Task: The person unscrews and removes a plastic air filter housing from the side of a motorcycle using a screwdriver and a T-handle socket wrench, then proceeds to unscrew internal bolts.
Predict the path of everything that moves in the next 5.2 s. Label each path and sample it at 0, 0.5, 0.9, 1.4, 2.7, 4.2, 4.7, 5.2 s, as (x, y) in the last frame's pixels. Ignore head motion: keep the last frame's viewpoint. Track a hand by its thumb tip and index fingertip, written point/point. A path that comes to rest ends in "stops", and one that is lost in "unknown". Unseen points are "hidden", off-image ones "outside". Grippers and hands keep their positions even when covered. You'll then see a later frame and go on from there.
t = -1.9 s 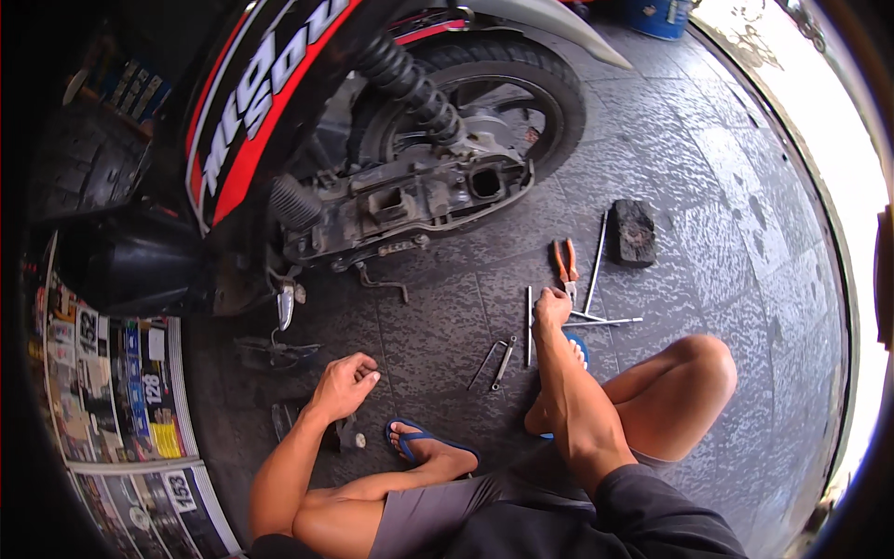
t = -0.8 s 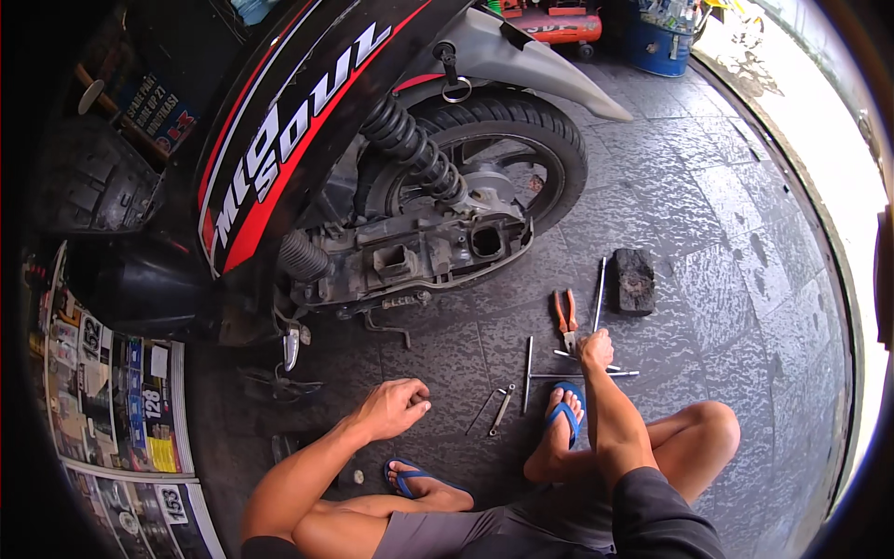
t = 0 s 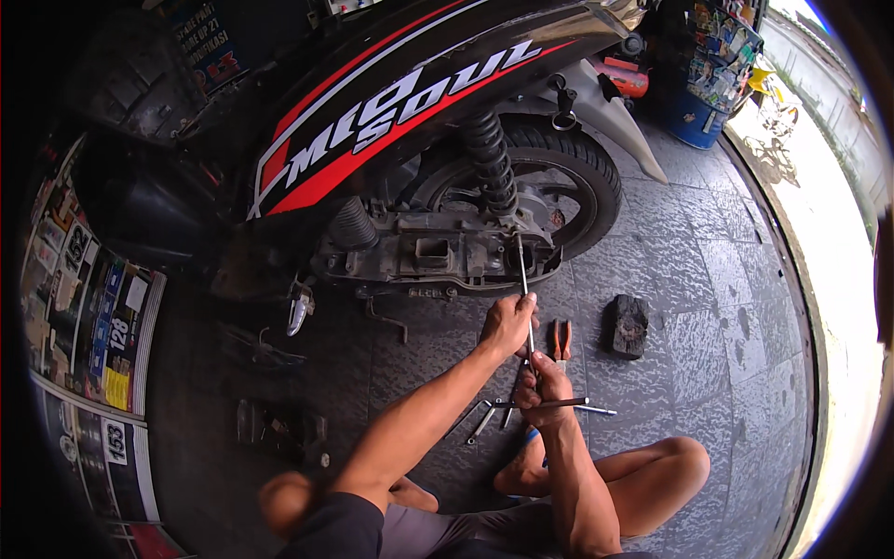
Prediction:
dark steel T-handle socket wrench: (529, 321) (605, 332) (597, 346) stops
silver T-handle socket wrench: (566, 407) (566, 407) (566, 407) (569, 396) (528, 311) (530, 316) (536, 317) (526, 322)
left hand: (532, 288)/(534, 306) (493, 345)/(491, 356) (488, 413)/(481, 413) (454, 366)/(454, 372) (507, 413)/(491, 409) (559, 356)/(575, 380) (560, 345)/(569, 377) (566, 355)/(558, 372)
right hand: (539, 349)/(520, 347) (575, 362)/(565, 375) (592, 376)/(600, 376) (569, 386)/(566, 396) (539, 325)/(515, 317) (517, 421)/(528, 395) (542, 422)/(552, 394) (559, 404)/(555, 390)

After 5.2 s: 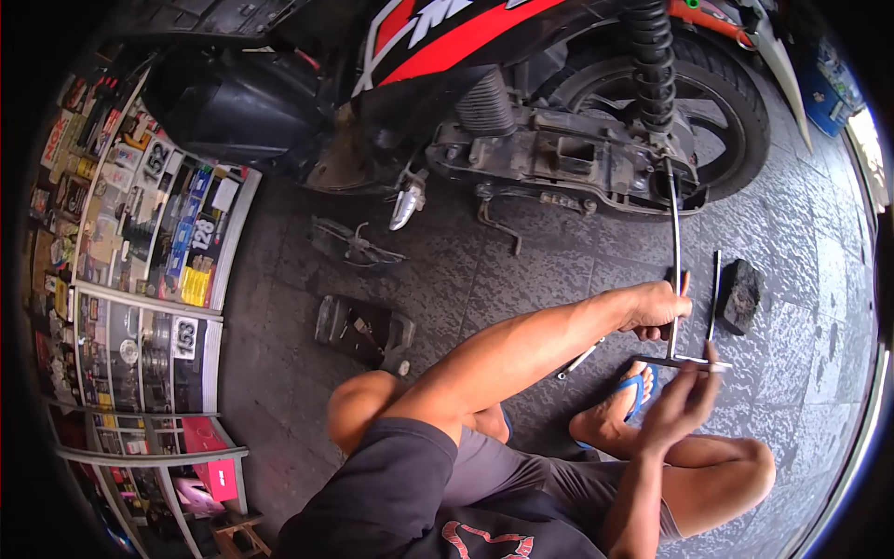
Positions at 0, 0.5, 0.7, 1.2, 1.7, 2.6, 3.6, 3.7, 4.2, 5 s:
silver T-handle socket wrench: (676, 259) (666, 257) (664, 254) (665, 254) (666, 256) (663, 257) (667, 258) (667, 261) (663, 262) (653, 276)
left hand: (691, 308)/(679, 326) (687, 281)/(669, 308) (686, 275)/(666, 304) (687, 259)/(667, 293) (686, 249)/(669, 285) (692, 269)/(670, 296) (689, 246)/(671, 270) (689, 244)/(673, 268) (676, 215)/(672, 248) (666, 213)/(666, 249)
right hand: (674, 363)/(675, 346) (608, 375)/(624, 343) (650, 375)/(668, 346) (620, 371)/(641, 347) (626, 379)/(644, 346) (620, 372)/(640, 345) (593, 392)/(594, 377) (577, 401)/(577, 396) (585, 429)/(574, 417) (735, 375)/(723, 369)

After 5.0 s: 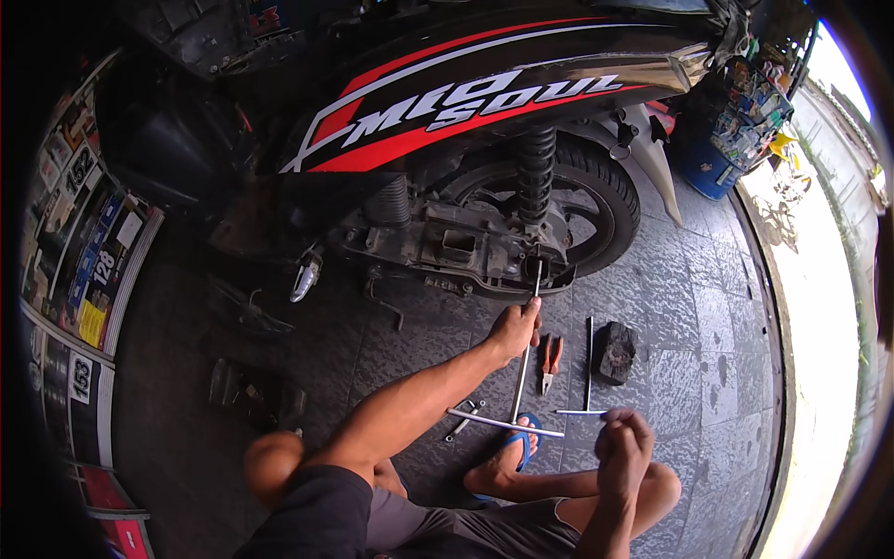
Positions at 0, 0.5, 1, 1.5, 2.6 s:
silver T-handle socket wrench: (527, 344) (473, 350) (370, 339) (235, 437) (417, 319)
small metal bolt: hidden hidden (510, 289) (372, 371) hidden
left hand: (537, 291)/(537, 321) (483, 304)/(483, 337) (384, 307)/(375, 336) (224, 412)/(243, 437) (425, 263)/(424, 298)
right hand: (611, 413)/(598, 410) (537, 247)/(544, 256) (504, 301)/(504, 298) (369, 365)/(375, 372) (407, 371)/(396, 366)

